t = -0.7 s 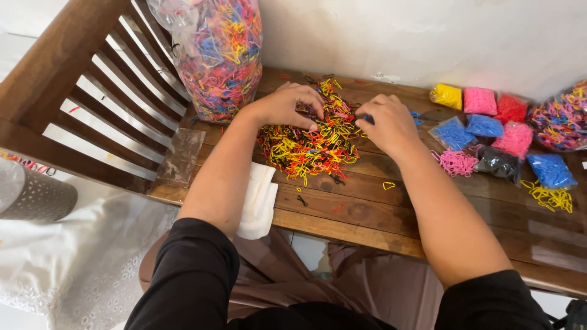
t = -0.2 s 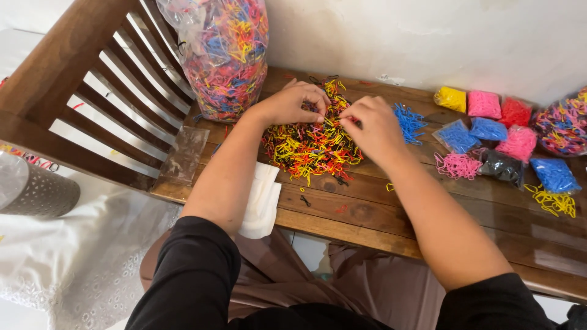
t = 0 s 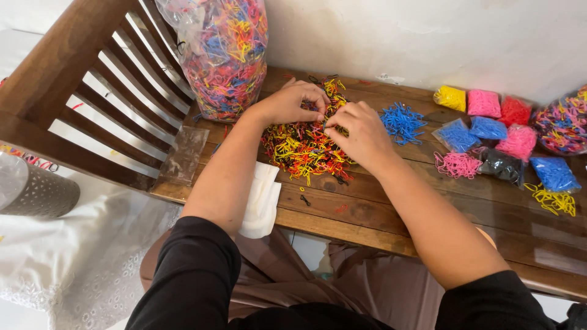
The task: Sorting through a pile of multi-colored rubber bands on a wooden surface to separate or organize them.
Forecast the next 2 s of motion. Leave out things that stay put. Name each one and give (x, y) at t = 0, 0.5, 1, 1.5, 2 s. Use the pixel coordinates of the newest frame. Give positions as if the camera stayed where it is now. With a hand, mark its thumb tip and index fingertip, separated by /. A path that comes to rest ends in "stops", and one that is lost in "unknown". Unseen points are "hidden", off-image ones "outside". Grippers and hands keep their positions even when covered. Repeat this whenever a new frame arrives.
light purple rubber band: hidden hidden (318, 117) (324, 121) (347, 110)
left hand: (325, 120)/(324, 115) (321, 116)/(323, 110) (317, 115)/(318, 109) (327, 117)/(329, 112) (318, 94)/(321, 90)
right hand: (329, 130)/(329, 126) (340, 120)/(337, 121) (344, 120)/(341, 115) (333, 122)/(333, 118) (352, 112)/(355, 113)

